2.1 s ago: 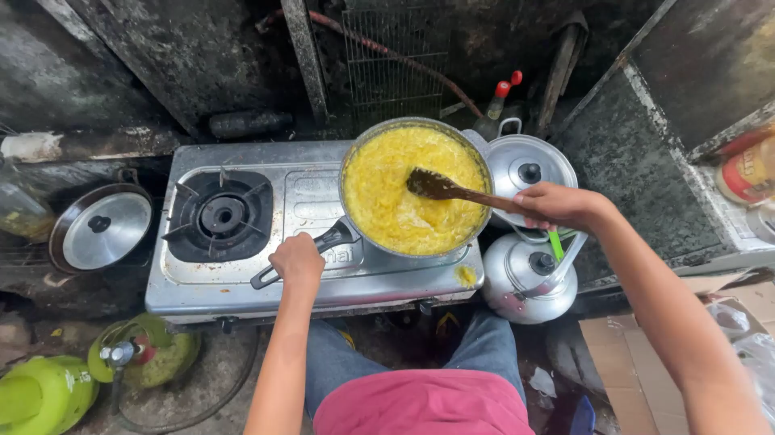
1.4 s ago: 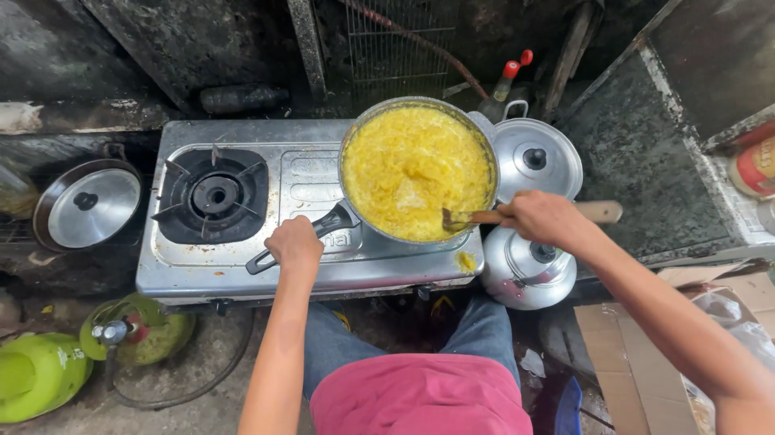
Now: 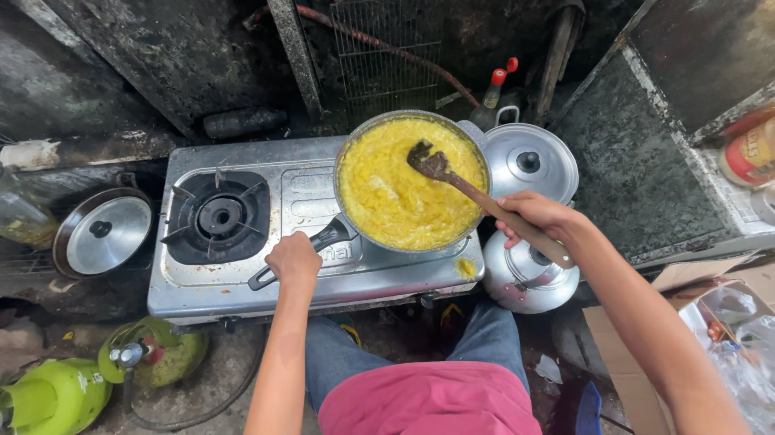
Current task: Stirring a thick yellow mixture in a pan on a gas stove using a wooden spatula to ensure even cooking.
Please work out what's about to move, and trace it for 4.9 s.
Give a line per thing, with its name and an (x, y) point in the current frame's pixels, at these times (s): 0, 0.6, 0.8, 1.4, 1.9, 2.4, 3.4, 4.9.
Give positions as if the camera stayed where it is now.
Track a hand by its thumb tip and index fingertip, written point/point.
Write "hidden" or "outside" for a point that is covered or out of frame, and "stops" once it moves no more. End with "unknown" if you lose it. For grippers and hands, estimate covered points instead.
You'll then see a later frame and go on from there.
wooden spatula: (487, 202) (545, 198) (526, 181) (481, 177) (542, 168) (525, 143) (489, 208) (478, 163)
right hand: (497, 201)/(488, 219) (552, 204)/(560, 204) (520, 180)/(520, 180) (477, 175)/(468, 172) (559, 170)/(539, 158) (517, 149)/(520, 151) (501, 215)/(488, 206) (472, 163)/(477, 160)

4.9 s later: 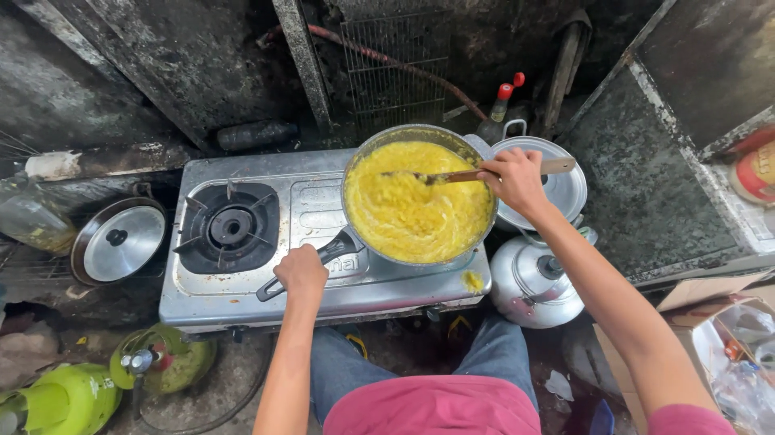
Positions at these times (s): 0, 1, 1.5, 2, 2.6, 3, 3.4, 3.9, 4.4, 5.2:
wooden spatula: (484, 175) (508, 147) (493, 180) (549, 157) (550, 188) (500, 235) (495, 234) (532, 206) (547, 199) (466, 218)
right hand: (479, 175)/(484, 172) (495, 143)/(499, 150) (476, 183)/(481, 179) (547, 149)/(550, 156) (538, 198)/(552, 195) (478, 243)/(479, 228) (474, 234)/(481, 230) (528, 208)/(528, 210) (537, 212)/(547, 208) (462, 221)/(464, 223)

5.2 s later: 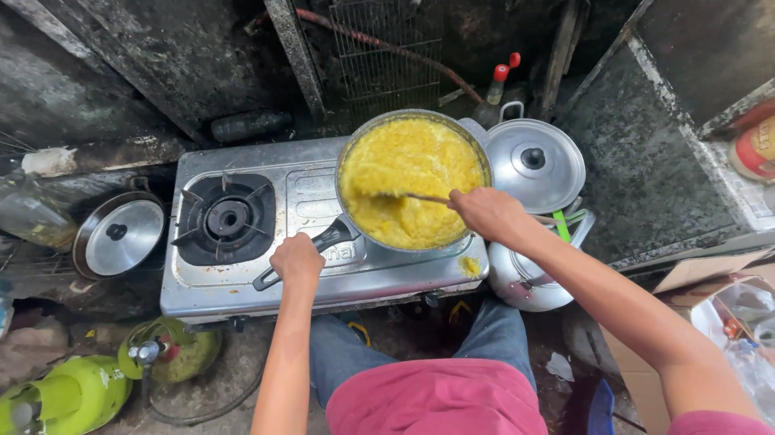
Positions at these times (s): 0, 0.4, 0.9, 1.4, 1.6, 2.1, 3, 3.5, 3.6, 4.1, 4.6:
wooden spatula: (460, 203) (521, 189) (531, 191) (488, 218) (489, 219) (471, 207) (516, 225) (484, 239) (481, 236) (485, 211) (561, 201)
right hand: (456, 206)/(458, 208) (507, 190)/(511, 191) (520, 201)/(524, 197) (463, 223)/(468, 216) (463, 222)/(469, 216) (489, 206)/(488, 220) (490, 232)/(503, 234) (459, 236)/(460, 234) (462, 234)/(459, 228) (493, 207)/(484, 223) (550, 202)/(569, 207)

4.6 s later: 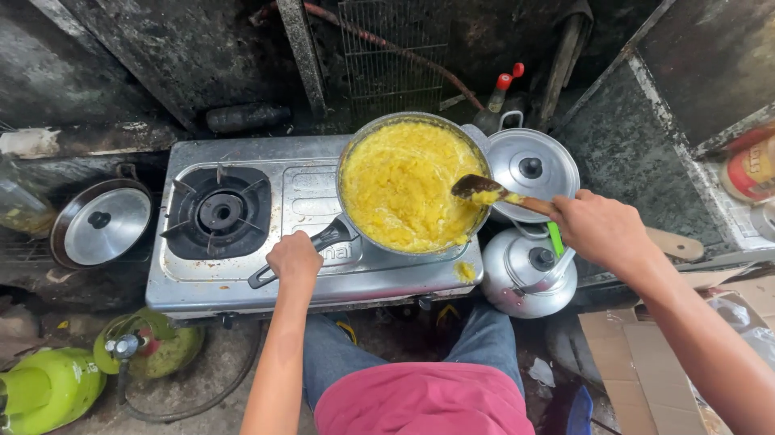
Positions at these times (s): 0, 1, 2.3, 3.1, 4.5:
wooden spatula: (559, 211) (475, 171) (489, 166) (540, 184) (538, 188)
right hand: (549, 212)/(567, 217) (473, 176)/(478, 170) (472, 167)/(470, 165) (540, 179)/(530, 171) (537, 191)/(528, 183)

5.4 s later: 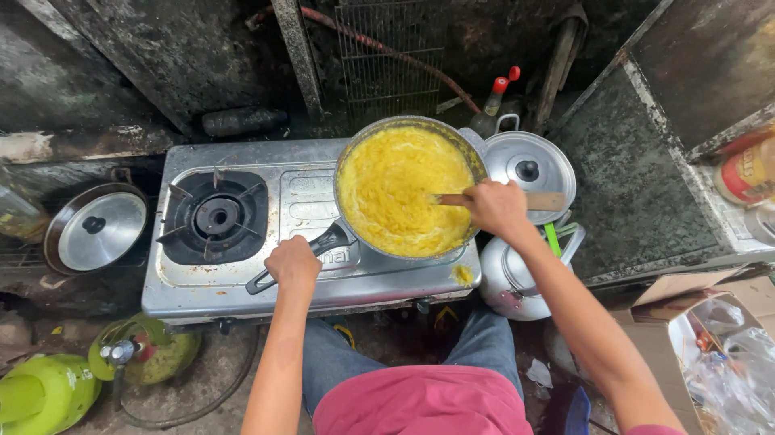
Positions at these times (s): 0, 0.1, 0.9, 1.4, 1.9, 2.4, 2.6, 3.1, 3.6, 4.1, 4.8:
wooden spatula: (496, 201) (482, 202) (512, 203) (482, 251) (405, 233) (436, 203) (466, 224) (504, 260) (437, 233) (452, 216) (419, 236)
right hand: (465, 203)/(465, 199) (454, 204)/(452, 199) (524, 205)/(515, 201) (500, 263)/(493, 260) (424, 252)/(418, 236) (452, 220)/(451, 222) (490, 244)/(484, 240) (501, 264)/(481, 254) (427, 230)/(422, 217) (460, 223)/(453, 217) (425, 247)/(420, 236)

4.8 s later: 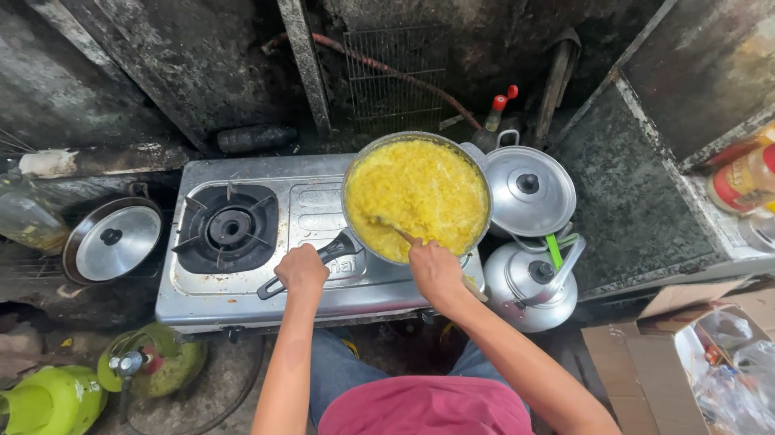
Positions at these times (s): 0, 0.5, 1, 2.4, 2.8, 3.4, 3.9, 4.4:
wooden spatula: (421, 247) (427, 220) (518, 232) (479, 182) (486, 211) (561, 195) (498, 199) (494, 201)
right hand: (427, 256)/(423, 247) (438, 233)/(435, 237) (527, 241)/(520, 228) (451, 192)/(454, 183) (482, 215)/(480, 208) (550, 191)/(553, 190) (473, 195)/(477, 195) (469, 200)/(471, 192)

